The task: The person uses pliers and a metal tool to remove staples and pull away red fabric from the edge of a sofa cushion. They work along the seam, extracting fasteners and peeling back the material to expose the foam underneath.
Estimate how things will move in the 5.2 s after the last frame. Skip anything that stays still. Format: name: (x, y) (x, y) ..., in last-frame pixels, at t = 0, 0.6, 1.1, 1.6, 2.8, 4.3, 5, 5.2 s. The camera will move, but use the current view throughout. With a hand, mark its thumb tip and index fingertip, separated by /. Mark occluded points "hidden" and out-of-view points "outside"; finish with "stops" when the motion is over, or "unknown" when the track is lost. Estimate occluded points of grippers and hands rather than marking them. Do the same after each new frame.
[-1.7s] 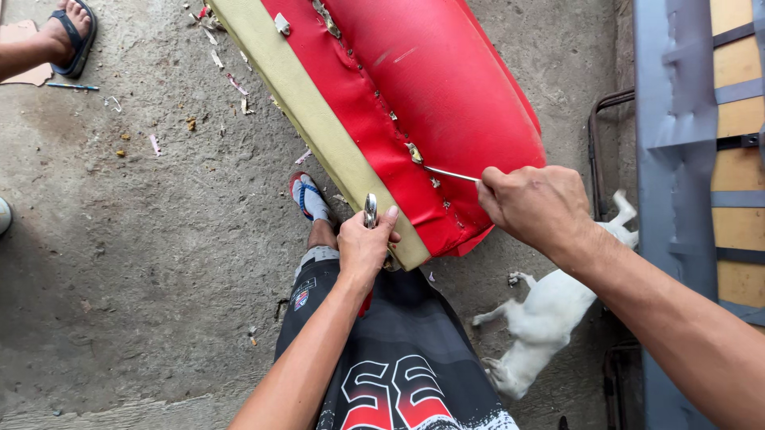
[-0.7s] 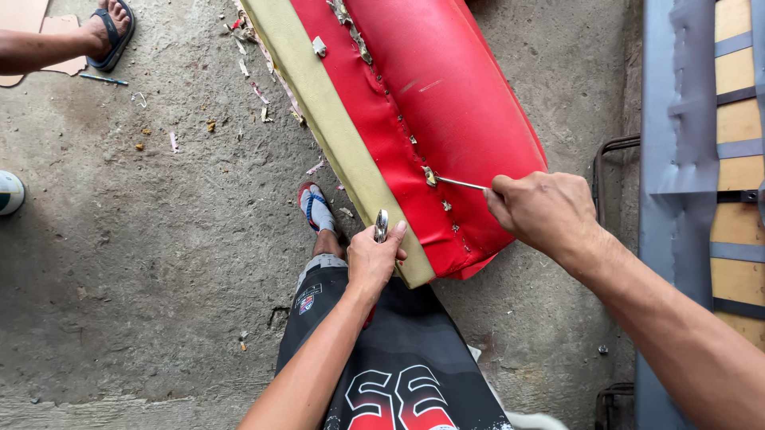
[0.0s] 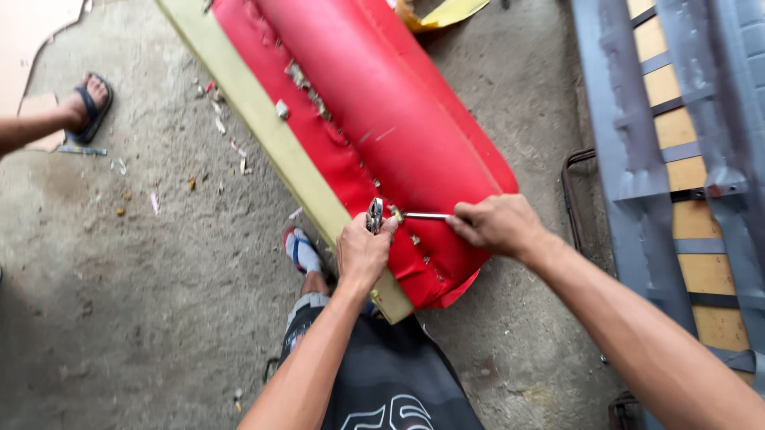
red-handled cutting pliers: (374, 220) (366, 220) (354, 219) (352, 216) (391, 213) (344, 236) (282, 316) (332, 303)
flat metal screwdriver: (435, 216) (433, 219) (433, 219) (431, 219) (422, 215) (424, 200) (441, 189) (434, 214)
left hand: (395, 219)/(380, 236) (387, 209)/(382, 226) (377, 205)/(378, 219) (374, 204)/(377, 220) (398, 211)/(385, 217) (358, 226)/(359, 239) (271, 277)/(260, 279) (329, 259)/(323, 251)
right hand: (445, 219)/(463, 221) (442, 222)/(461, 226) (436, 221)/(456, 230) (439, 217)/(458, 242) (453, 234)/(432, 215) (457, 208)/(434, 198) (460, 206)/(456, 195) (455, 231)/(449, 215)

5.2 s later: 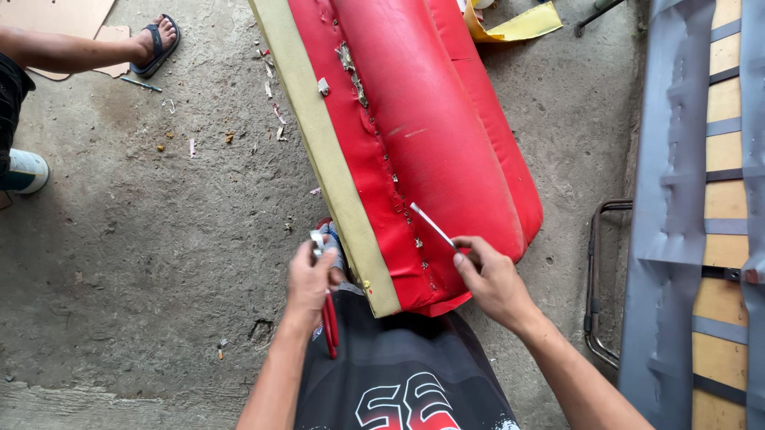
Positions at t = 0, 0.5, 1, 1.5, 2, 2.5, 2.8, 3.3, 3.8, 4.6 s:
red-handled cutting pliers: (324, 293) (380, 264) (353, 226) (355, 212) (361, 191) (349, 190) (332, 211) (280, 197) (265, 176) (301, 87)
flat metal screwdriver: (442, 234) (429, 231) (407, 211) (408, 203) (400, 209) (378, 221) (375, 224) (423, 227) (376, 199) (339, 102)
left hand: (332, 250)/(329, 241) (393, 230)/(395, 234) (375, 204)/(370, 208) (384, 194)/(373, 197) (391, 198)/(383, 200) (369, 196)/(368, 201) (357, 192)/(359, 200) (306, 178)/(303, 184) (288, 160)/(281, 161) (318, 95)/(308, 92)
right hand: (458, 256)/(457, 239) (453, 262)/(441, 237) (428, 235)/(425, 220) (425, 212)/(425, 203) (417, 219)/(416, 216) (389, 236)/(393, 231) (389, 244)/(393, 242) (420, 257)/(419, 247) (380, 225)/(381, 208) (349, 123)/(351, 113)

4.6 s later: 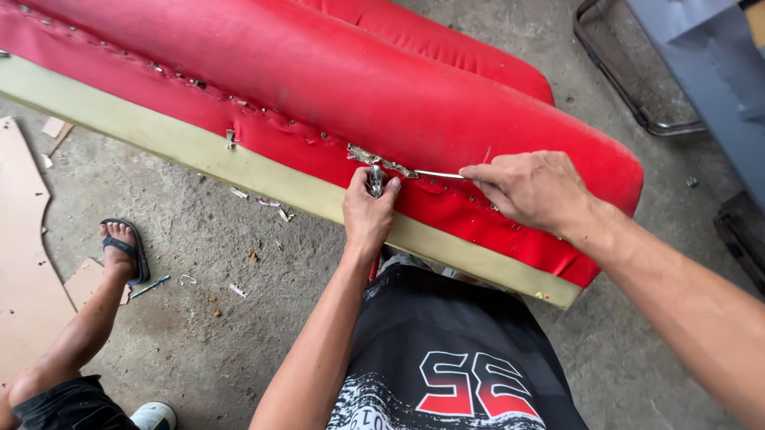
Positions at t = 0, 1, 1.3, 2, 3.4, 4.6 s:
red-handled cutting pliers: (375, 185) (373, 180) (371, 179) (400, 179) (301, 240) (301, 271)
flat metal screwdriver: (448, 176) (431, 144) (437, 148) (520, 184) (416, 160) (408, 155)
left hand: (397, 178)/(383, 183) (396, 170)/(388, 180) (395, 166)/(387, 178) (426, 176)/(394, 181) (319, 231)/(301, 229) (325, 260)/(311, 272)
right hand: (481, 186)/(467, 174) (428, 125)/(459, 100) (426, 125)/(454, 120) (542, 194)/(535, 184) (454, 162)/(446, 160) (448, 155)/(432, 149)

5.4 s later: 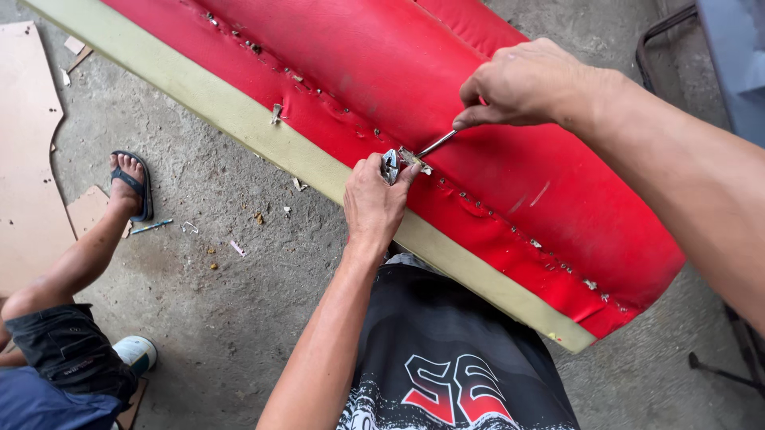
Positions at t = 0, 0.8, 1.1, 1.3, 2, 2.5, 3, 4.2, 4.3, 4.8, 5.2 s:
red-handled cutting pliers: (390, 168) (372, 173) (365, 172) (367, 165) (391, 154) (390, 146) (394, 190) (358, 200) (358, 193) (409, 178) (276, 291)
flat metal screwdriver: (439, 142) (432, 146) (430, 142) (430, 141) (474, 159) (505, 171) (519, 194) (488, 172) (490, 174) (488, 167) (496, 171)
left hand: (418, 168)/(387, 173) (390, 152)/(384, 170) (385, 152)/(380, 169) (386, 149)/(379, 168) (421, 151)/(393, 167) (403, 147)/(392, 165) (409, 186)/(415, 201) (392, 182)/(400, 154) (395, 169)/(393, 156) (426, 179)/(416, 179) (342, 280)/(336, 276)
right hand: (460, 126)/(477, 111) (445, 141)/(480, 118) (437, 138)/(475, 110) (441, 138)/(477, 110) (502, 164)/(506, 157) (532, 185)/(538, 180) (540, 210)/(544, 205) (507, 192)/(510, 181) (506, 191)/(511, 181) (503, 184)/(513, 175) (508, 185)/(518, 174)

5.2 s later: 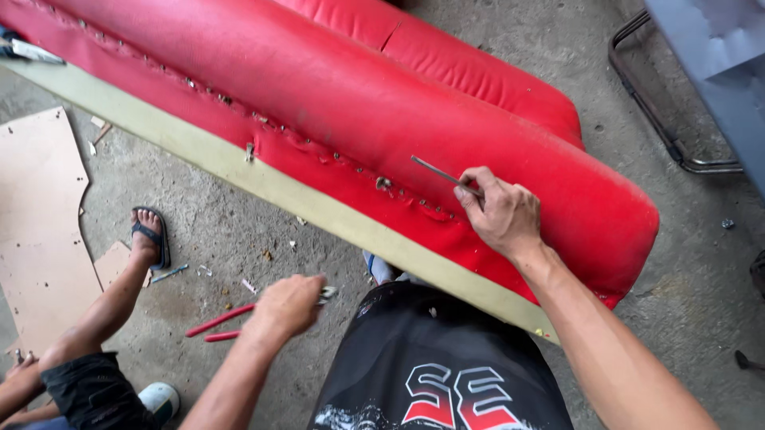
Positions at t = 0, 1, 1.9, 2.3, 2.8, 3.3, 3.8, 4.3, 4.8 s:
red-handled cutting pliers: (265, 311) (336, 199) (316, 274) (261, 359) (299, 378) (312, 311) (374, 266) (371, 116) (357, 119)
flat metal screwdriver: (447, 177) (448, 178) (448, 167) (430, 185) (413, 193) (426, 256) (466, 275) (458, 265) (457, 268)
left hand: (327, 296)/(322, 293) (370, 188)/(369, 182) (363, 267)/(352, 266) (274, 349)/(271, 354) (309, 373)/(309, 376) (327, 306)/(321, 299) (390, 263)/(405, 223) (440, 121)/(437, 110) (428, 131)/(425, 121)
right hand: (460, 187)/(468, 177) (456, 188)/(467, 178) (454, 177)/(465, 169) (448, 210)/(441, 184) (425, 215)/(415, 195) (438, 287)/(434, 262) (456, 302)/(470, 284) (444, 293)/(458, 274) (446, 296)/(456, 279)

